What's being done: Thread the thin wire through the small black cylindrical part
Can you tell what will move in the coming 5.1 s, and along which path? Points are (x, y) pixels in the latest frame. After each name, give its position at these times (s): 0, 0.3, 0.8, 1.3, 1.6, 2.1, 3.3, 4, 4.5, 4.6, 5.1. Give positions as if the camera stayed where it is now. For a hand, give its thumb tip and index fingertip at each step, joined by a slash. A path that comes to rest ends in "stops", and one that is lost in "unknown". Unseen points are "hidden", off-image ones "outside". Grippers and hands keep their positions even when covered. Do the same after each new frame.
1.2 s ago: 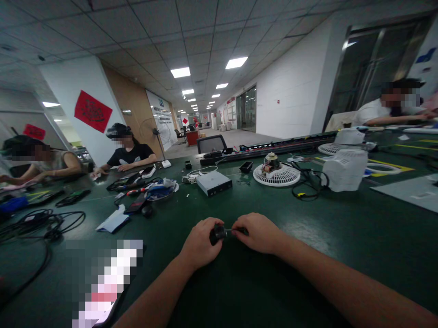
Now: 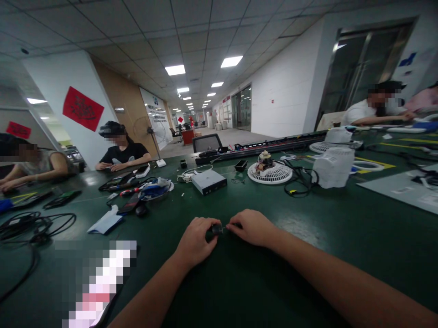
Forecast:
small round metal-rimmed cap: (223, 231) (223, 229) (224, 231) (225, 232) (223, 229) (220, 224) (216, 222) (220, 227) stops
left hand: (214, 236)/(221, 224) (214, 236)/(220, 224) (216, 238)/(222, 226) (214, 236)/(220, 224) (209, 231)/(214, 221) (214, 232)/(218, 221) (210, 230)/(209, 226) (212, 233)/(214, 228) stops
right hand: (229, 227)/(232, 231) (229, 226)/(229, 227) (230, 230)/(229, 232) (232, 226)/(234, 227) (225, 237)/(228, 230) (226, 224)/(219, 222) (231, 223)/(226, 222) (229, 226)/(225, 226) (230, 224)/(226, 224) (230, 226)/(227, 227) (230, 230)/(225, 230)

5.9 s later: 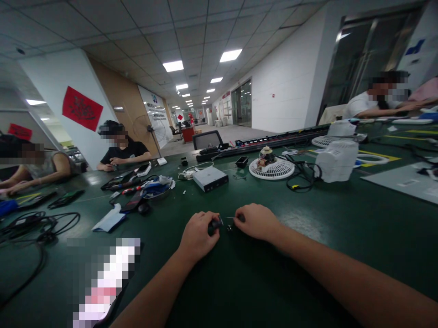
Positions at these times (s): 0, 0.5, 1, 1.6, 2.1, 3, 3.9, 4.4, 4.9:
small black-handled screwdriver: (238, 218) (232, 220) (235, 210) (235, 209) (231, 220) (231, 212) (235, 221) (234, 220) (238, 210)
small round metal-rimmed cap: (230, 227) (227, 222) (225, 218) (225, 223) (223, 225) (221, 218) (219, 220) (221, 222) (230, 226)
left hand: (214, 230)/(219, 222) (214, 227)/(214, 219) (219, 231)/(222, 221) (221, 234)/(221, 229) (221, 234)/(221, 232) (218, 226)/(216, 222) stops
right hand: (235, 219)/(237, 221) (227, 224)/(233, 227) (227, 218)/(225, 216) (227, 221)/(226, 218) (225, 225)/(227, 226) (228, 213)/(226, 214) (234, 225)/(226, 223) (233, 223)/(230, 223) (235, 215)/(241, 219)

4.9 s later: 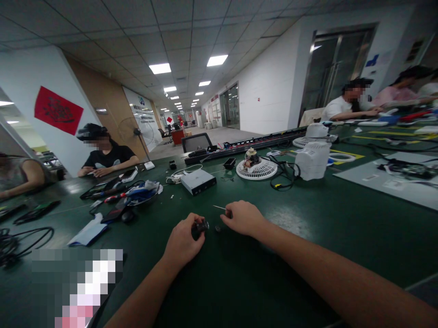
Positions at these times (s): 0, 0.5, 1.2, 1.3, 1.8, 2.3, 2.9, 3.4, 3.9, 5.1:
small black-handled screwdriver: (225, 211) (221, 215) (225, 215) (224, 216) (220, 233) (217, 233) (221, 216) (221, 221) (224, 224) (223, 225)
small round metal-rimmed cap: (218, 229) (211, 224) (208, 225) (209, 225) (203, 220) (201, 218) (204, 221) (207, 225) (208, 226) (209, 231)
right hand: (222, 217)/(228, 220) (214, 230)/(212, 221) (210, 230)/(210, 226) (211, 233)/(212, 229) (217, 235)/(202, 223) (214, 239)/(200, 221) (220, 220)/(217, 219) (221, 223)/(217, 224) (221, 227)/(217, 228) (222, 227)/(218, 228)

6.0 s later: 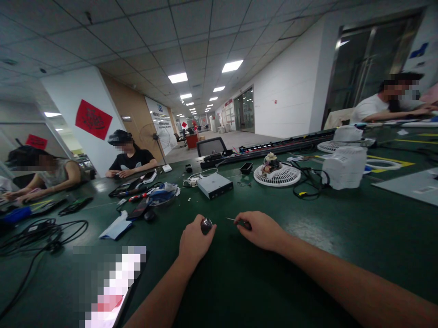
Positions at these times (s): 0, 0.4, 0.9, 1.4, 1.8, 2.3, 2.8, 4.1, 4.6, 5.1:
small black cylindrical part: (206, 226) (223, 231) (216, 229) (185, 244) (158, 256) (170, 238) (215, 230) (222, 239) stops
small black-handled screwdriver: (240, 222) (240, 224) (238, 229) (238, 230) (238, 229) (237, 232) (238, 227) (241, 230) (241, 226) (239, 230)
left hand: (213, 225)/(207, 225) (226, 238)/(227, 229) (213, 231)/(215, 225) (177, 245)/(173, 248) (159, 257)/(156, 261) (169, 236)/(165, 239) (219, 234)/(216, 227) (228, 244)/(227, 235) (226, 245)/(230, 238) (229, 247)/(229, 237)
right hand: (240, 227)/(235, 225) (231, 231)/(229, 228) (236, 241)/(236, 237) (237, 242)/(237, 238) (237, 240)/(236, 236) (238, 239)/(237, 236) (235, 238)/(235, 232) (234, 236)/(230, 237) (233, 240)/(233, 236) (234, 239)/(231, 234)

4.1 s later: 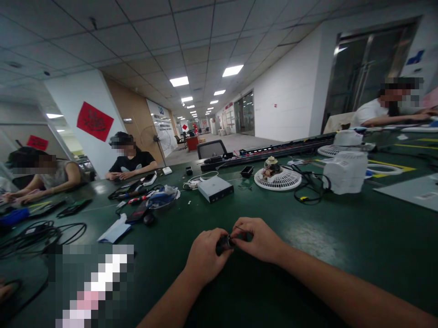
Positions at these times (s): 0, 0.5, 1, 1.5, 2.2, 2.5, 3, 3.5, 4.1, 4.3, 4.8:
small black-handled screwdriver: (242, 235) (242, 230) (240, 234) (240, 232) (242, 233) (243, 237) (240, 231) (242, 232) (239, 225) (238, 224) (242, 227)
small round metal-rimmed cap: (231, 241) (232, 247) (231, 244) (223, 235) (227, 239) (227, 240) (226, 237) (232, 233) stops
left hand: (229, 249)/(228, 239) (227, 250)/(231, 243) (230, 252)/(230, 242) (220, 242)/(220, 233) (223, 244)/(225, 234) (223, 245)/(225, 235) (222, 243)/(225, 232) (218, 239)/(223, 228) (222, 240)/(222, 230) (230, 247)/(229, 235) (229, 245)/(228, 233)
right hand: (235, 240)/(231, 241) (234, 245)/(234, 240) (235, 244)/(232, 238) (241, 236)/(235, 238) (238, 234)/(237, 235) (238, 239)/(237, 240) (239, 234)/(237, 234) (239, 235)/(241, 236) (236, 227)/(230, 228) (234, 234)/(229, 232) (233, 236)/(231, 233)

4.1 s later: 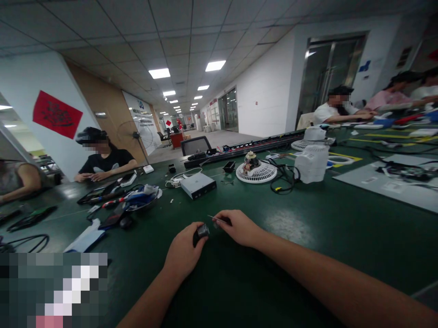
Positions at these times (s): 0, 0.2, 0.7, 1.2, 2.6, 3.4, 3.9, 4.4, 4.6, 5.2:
small black cylindrical part: (201, 233) (207, 236) (206, 236) (204, 239) (199, 234) (195, 232) (203, 236) (205, 239) (206, 242) (209, 239)
small black-handled screwdriver: (220, 220) (219, 220) (223, 221) (222, 230) (221, 224) (219, 228) (221, 225) (220, 229) stops
small round metal-rimmed cap: (214, 230) (214, 231) (212, 231) (211, 237) (207, 231) (219, 250) (211, 233) (213, 237) stops
left hand: (205, 237)/(205, 226) (212, 243)/(211, 231) (211, 240)/(210, 229) (210, 244)/(211, 233) (204, 237)/(204, 228) (200, 235)/(200, 226) (207, 240)/(208, 230) (211, 245)/(211, 232) (212, 249)/(213, 237) (214, 246)/(217, 233)
right hand: (217, 222)/(212, 223) (215, 229)/(211, 228) (214, 231)/(212, 229) (217, 238)/(216, 236) (220, 227)/(219, 227) (215, 242)/(218, 234) (217, 232)/(215, 229) (216, 234)/(214, 234) (216, 237)/(217, 236) (216, 235)/(216, 230)

